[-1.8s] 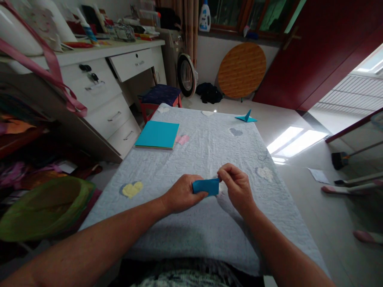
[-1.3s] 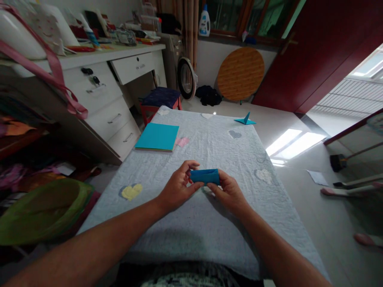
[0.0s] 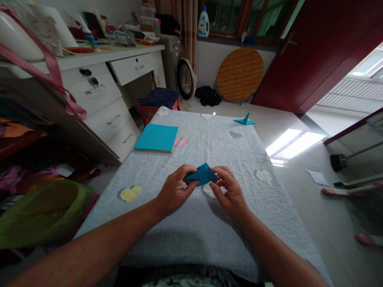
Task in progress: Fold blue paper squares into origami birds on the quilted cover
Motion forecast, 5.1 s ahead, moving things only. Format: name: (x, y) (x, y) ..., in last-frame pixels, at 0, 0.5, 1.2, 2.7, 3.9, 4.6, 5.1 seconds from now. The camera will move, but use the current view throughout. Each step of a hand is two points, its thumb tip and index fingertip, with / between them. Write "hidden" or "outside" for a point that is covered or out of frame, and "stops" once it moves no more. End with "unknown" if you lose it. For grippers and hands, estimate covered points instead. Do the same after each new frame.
left hand: (196, 181)/(196, 173) (196, 180)/(197, 168) (197, 184)/(200, 173) (203, 189)/(201, 189) (200, 180)/(200, 175) (198, 184)/(201, 183) (197, 187)/(201, 187)
right hand: (212, 184)/(210, 171) (212, 185)/(208, 179) (211, 185)/(208, 176) (209, 185)/(209, 182) (215, 183)/(211, 172) (212, 189)/(203, 175) (209, 189)/(200, 179)

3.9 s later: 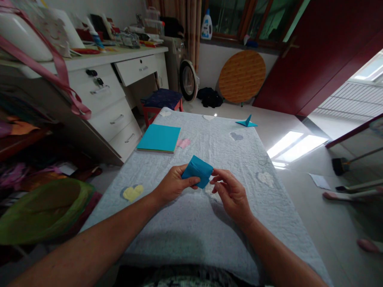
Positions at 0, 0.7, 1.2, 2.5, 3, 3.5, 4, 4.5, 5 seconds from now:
folded blue origami paper: (199, 171) (198, 174) (199, 177) (202, 181) (204, 185) (204, 187) (204, 185) (199, 181) (198, 182)
left hand: (202, 181)/(202, 176) (200, 184)/(203, 184) (199, 188)/(203, 187) (200, 190)/(203, 193) (199, 194)/(202, 197) (197, 195)/(201, 199) (200, 196)/(204, 199) (203, 191)/(203, 190) (202, 190)/(200, 189)
right hand: (217, 184)/(213, 173) (214, 190)/(205, 176) (211, 190)/(203, 180) (216, 189)/(207, 180) (217, 192)/(207, 188) (213, 193)/(207, 192) (211, 191)/(210, 186) (210, 193)/(202, 185) (208, 193)/(203, 188)

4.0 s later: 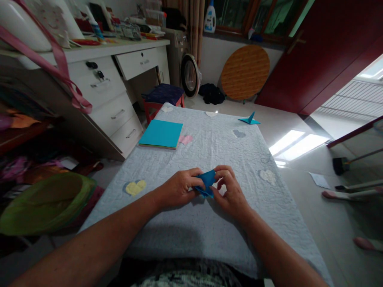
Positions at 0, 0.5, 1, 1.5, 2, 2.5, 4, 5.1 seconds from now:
folded blue origami paper: (206, 182) (202, 177) (201, 178) (201, 177) (200, 175) (204, 180) (203, 177) (202, 175)
left hand: (202, 192)/(206, 195) (206, 187)/(205, 187) (205, 187)/(203, 186) (205, 185)/(202, 186) (204, 185)/(205, 173) (207, 190)/(208, 191) (209, 185)/(206, 187) (207, 180)/(199, 157)
right hand: (214, 188)/(213, 183) (213, 190)/(206, 182) (211, 189)/(206, 184) (210, 192)/(203, 184) (212, 188)/(207, 186) (214, 180)/(211, 182) (218, 183)/(214, 182) (211, 184)/(211, 178)

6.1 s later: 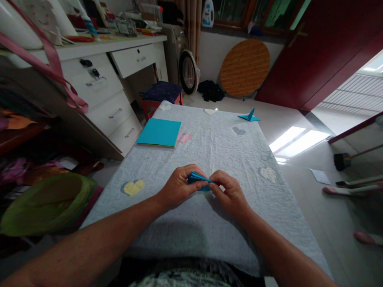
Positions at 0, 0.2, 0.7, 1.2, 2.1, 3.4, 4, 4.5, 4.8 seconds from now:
folded blue origami paper: (199, 180) (201, 183) (199, 180) (202, 191) (206, 170) (204, 164) stops
left hand: (207, 183)/(204, 183) (204, 177)/(201, 180) (194, 163)/(194, 168) (209, 192)/(214, 187) (204, 173)/(204, 161) (203, 175)/(206, 176) (205, 175)/(206, 176) (205, 176)/(205, 179) (202, 176)/(206, 175)
right hand: (210, 184)/(209, 189) (211, 183)/(211, 190) (212, 181)/(213, 189) (209, 182)/(207, 192) (216, 176)/(215, 169) (221, 173)/(223, 169) (221, 175)/(217, 172) (221, 177)/(217, 168) (221, 179)/(216, 168)

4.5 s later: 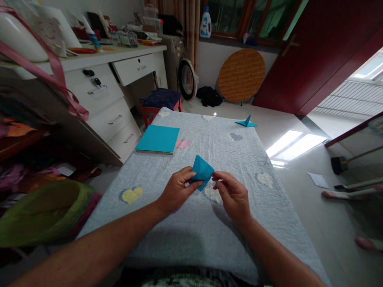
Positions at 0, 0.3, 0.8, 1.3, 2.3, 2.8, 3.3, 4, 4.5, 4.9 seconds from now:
folded blue origami paper: (202, 171) (201, 170) (199, 174) (201, 178) (203, 183) (204, 175) (203, 175) (206, 182) (208, 192) (209, 186)
left hand: (203, 182)/(202, 185) (199, 182)/(204, 182) (201, 184)/(206, 181) (201, 186)/(203, 184) (203, 189)/(206, 182) (202, 185)/(202, 188) (206, 187)/(200, 190) (210, 193)/(207, 184) (212, 200)/(201, 204) (211, 197)/(205, 199)
right hand: (218, 183)/(213, 174) (218, 185)/(213, 175) (215, 188)/(209, 178) (214, 191)/(205, 182) (214, 192)/(205, 195) (212, 188)/(209, 188) (211, 187)/(213, 189) (208, 187)/(209, 190) (213, 183)/(214, 189) (221, 177)/(216, 177)

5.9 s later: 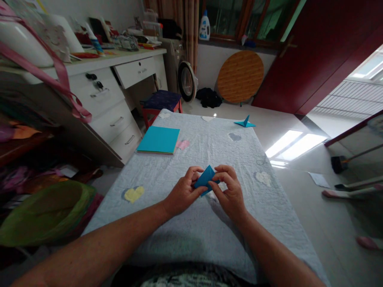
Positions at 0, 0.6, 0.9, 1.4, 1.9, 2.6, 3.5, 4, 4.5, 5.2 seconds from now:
folded blue origami paper: (205, 179) (206, 181) (205, 182) (205, 188) (205, 182) (206, 177) (202, 172) (202, 177) (200, 181) (201, 185)
left hand: (207, 188)/(204, 173) (208, 190)/(206, 175) (210, 191)/(208, 177) (210, 193)/(203, 197) (209, 189)/(206, 189) (203, 186)/(202, 174) (202, 184)/(203, 185) (202, 188)/(208, 185) (201, 189)/(203, 187) (196, 185)/(199, 187)
right hand: (212, 181)/(213, 181) (213, 180)/(211, 180) (212, 181)/(206, 182) (213, 181)/(211, 183) (213, 180)/(213, 177) (210, 183)/(208, 182) (216, 179)/(214, 180) (215, 182)/(214, 181) (212, 187)/(204, 184) (209, 193)/(201, 183)

